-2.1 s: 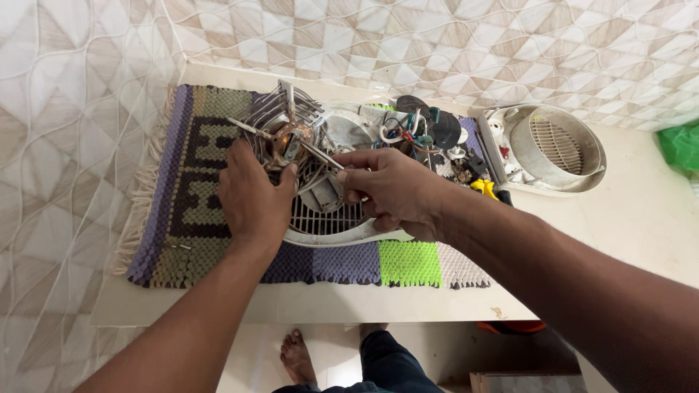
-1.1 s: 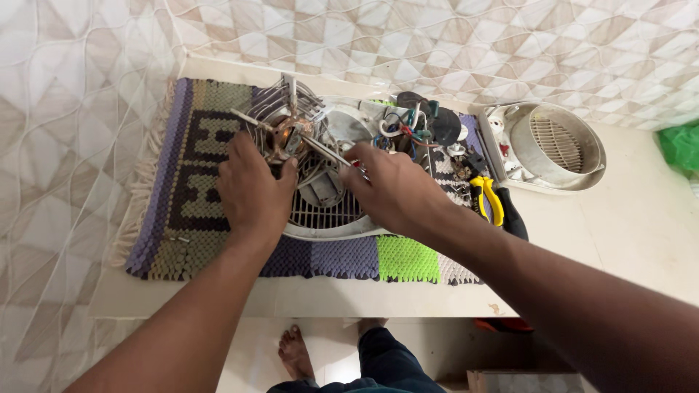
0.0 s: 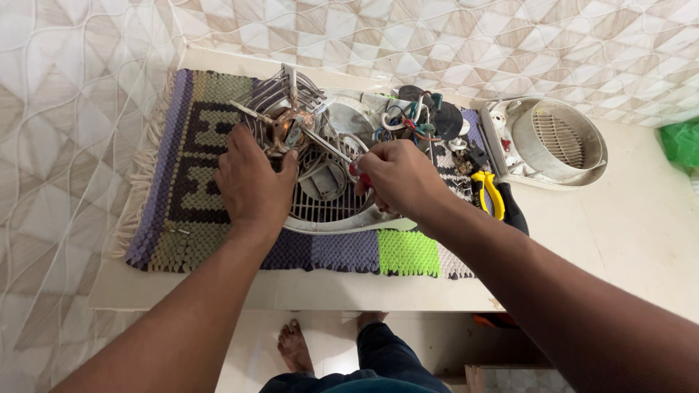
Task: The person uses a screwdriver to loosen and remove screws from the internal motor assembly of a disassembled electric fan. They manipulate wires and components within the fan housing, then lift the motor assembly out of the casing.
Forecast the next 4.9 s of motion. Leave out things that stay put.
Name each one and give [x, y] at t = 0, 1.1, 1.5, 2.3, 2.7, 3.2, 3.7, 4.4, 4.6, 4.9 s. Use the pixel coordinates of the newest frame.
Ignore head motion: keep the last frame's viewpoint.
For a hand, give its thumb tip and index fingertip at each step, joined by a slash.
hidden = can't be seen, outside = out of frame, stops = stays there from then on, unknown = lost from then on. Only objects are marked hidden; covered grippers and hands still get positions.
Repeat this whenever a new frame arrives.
left hand: [293, 156]/[240, 126] [281, 154]/[240, 124] stops
right hand: [358, 160]/[355, 180] [355, 158]/[356, 179] [344, 168]/[357, 181] [355, 157]/[357, 165] [358, 149]/[350, 171] [340, 167]/[354, 163] [350, 156]/[348, 171] [356, 157]/[349, 176] [348, 159]/[351, 170] [341, 166]/[347, 172]

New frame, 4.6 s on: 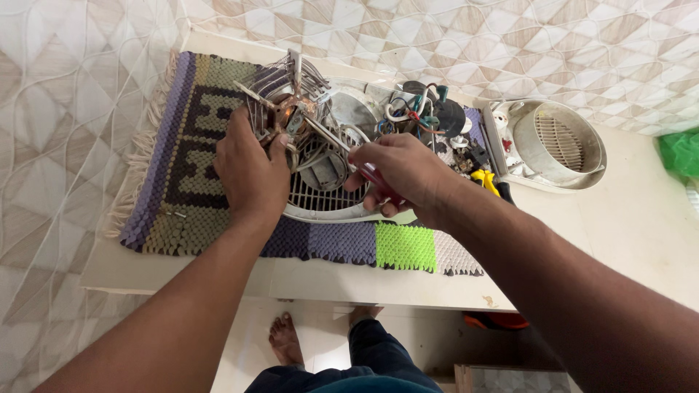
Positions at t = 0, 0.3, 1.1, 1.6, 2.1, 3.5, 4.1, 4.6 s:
red-handled screwdriver: [348, 153] [351, 154] [352, 155] [356, 155] [359, 121] [321, 89] [323, 95] [318, 92]
right hand: [354, 154]/[356, 166] [347, 160]/[352, 168] [348, 164]/[363, 163] [354, 173]/[370, 153] [334, 135]/[338, 141] [306, 111]/[318, 114] [306, 111]/[322, 113] [304, 112]/[319, 108]

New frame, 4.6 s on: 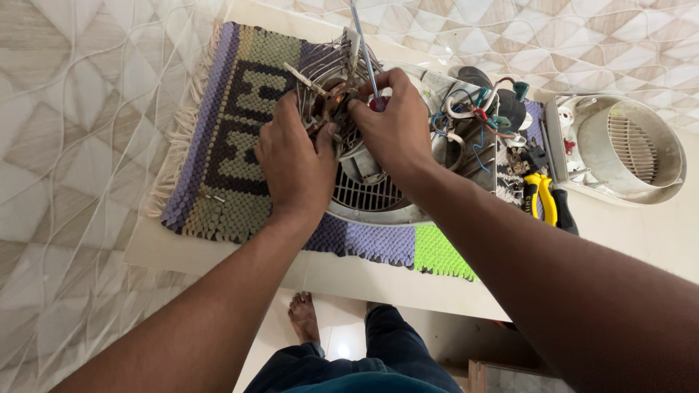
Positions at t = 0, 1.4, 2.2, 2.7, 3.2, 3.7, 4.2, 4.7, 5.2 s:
red-handled screwdriver: [372, 80] [377, 81] [373, 88] [372, 84] [396, 105] [459, 131] [573, 190] [518, 229] [552, 145]
fan motor assembly with wire guard: [331, 98] [332, 98] [332, 97] [331, 97] [336, 96] [336, 102] [324, 98] [315, 115] [330, 93]
left hand: [331, 132]/[295, 96] [330, 131]/[292, 93] [330, 131]/[295, 94] [330, 131]/[293, 96] [331, 132]/[293, 94] [332, 132]/[293, 96] [263, 155]/[266, 147] [267, 170]/[283, 160] [294, 153]/[280, 142]
right hand: [354, 102]/[371, 97] [360, 103]/[369, 104] [362, 95]/[369, 117] [355, 106]/[367, 106] [371, 113]/[364, 120] [432, 135]/[424, 147] [539, 198]/[534, 206] [507, 242]/[506, 240] [537, 170]/[529, 146]

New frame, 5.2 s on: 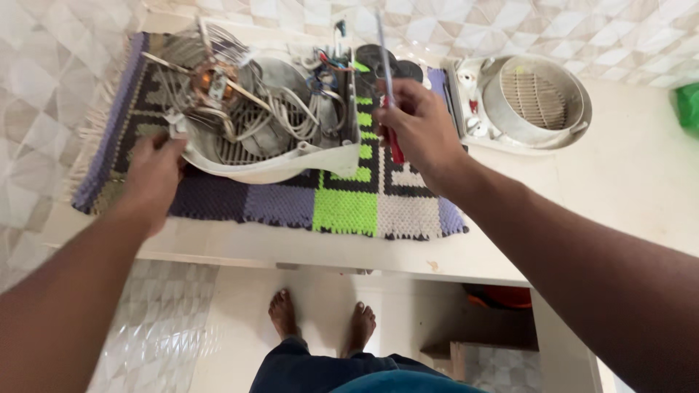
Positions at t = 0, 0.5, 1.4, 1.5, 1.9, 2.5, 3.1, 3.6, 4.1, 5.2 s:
red-handled screwdriver: [389, 87] [260, 121] [254, 135] [248, 132] [246, 130] [251, 136] [258, 132] [234, 128] [249, 132] [256, 136]
white fan housing with grille and wiring: [273, 115] [272, 120] [265, 127] stops
left hand: [181, 137]/[180, 134] [200, 86]/[198, 84] [211, 104]/[197, 84] [209, 103]/[195, 83] [208, 101]/[197, 84] [209, 101]/[191, 82] [208, 104]/[189, 84] [208, 103]/[190, 82] [206, 104]/[191, 87] [209, 105]/[194, 90]
right hand: [380, 111]/[375, 93] [257, 137]/[262, 116] [252, 149]/[261, 130] [250, 139]/[250, 128] [252, 132]/[246, 143] [239, 142]/[245, 132] [248, 138]/[258, 136] [253, 118]/[227, 122] [263, 119]/[253, 128] [267, 132]/[275, 160]

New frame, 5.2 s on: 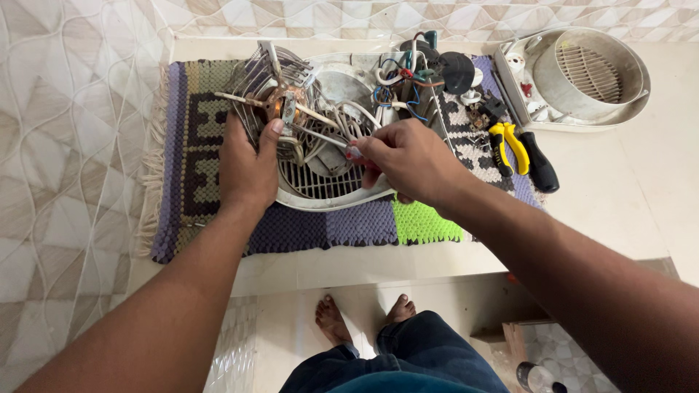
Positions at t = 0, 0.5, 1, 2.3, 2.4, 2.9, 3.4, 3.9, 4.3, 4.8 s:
red-handled screwdriver: [345, 147] [349, 142] [348, 147] [338, 144] [338, 143] [341, 145] [330, 147] [335, 146] stops
left hand: [279, 120]/[255, 107] [279, 122]/[253, 105] [282, 129]/[259, 119] [278, 123]/[253, 124] [277, 122]/[253, 124] [276, 122]/[252, 123] [276, 123]/[252, 120] [274, 123]/[250, 117] [275, 123]/[253, 123] [276, 123]/[253, 122]
right hand: [360, 141]/[364, 169] [361, 149]/[371, 157] [361, 143]/[369, 161] [345, 139]/[356, 156] [345, 142]/[356, 154] [343, 143]/[364, 158] [337, 151]/[356, 160] [336, 161]/[349, 143] [339, 146]/[352, 160] [339, 140]/[363, 164]

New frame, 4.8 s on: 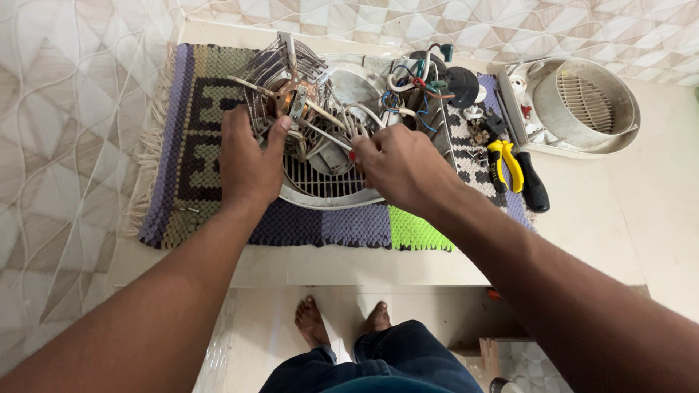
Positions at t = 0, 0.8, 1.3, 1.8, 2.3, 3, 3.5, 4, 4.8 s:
right hand: [351, 144]/[370, 170] [352, 156]/[375, 163] [357, 142]/[378, 148] [352, 159]/[376, 145] [366, 163]/[367, 138] [359, 168]/[359, 146] [341, 141]/[342, 171] [332, 152]/[341, 164] [314, 121]/[327, 142]

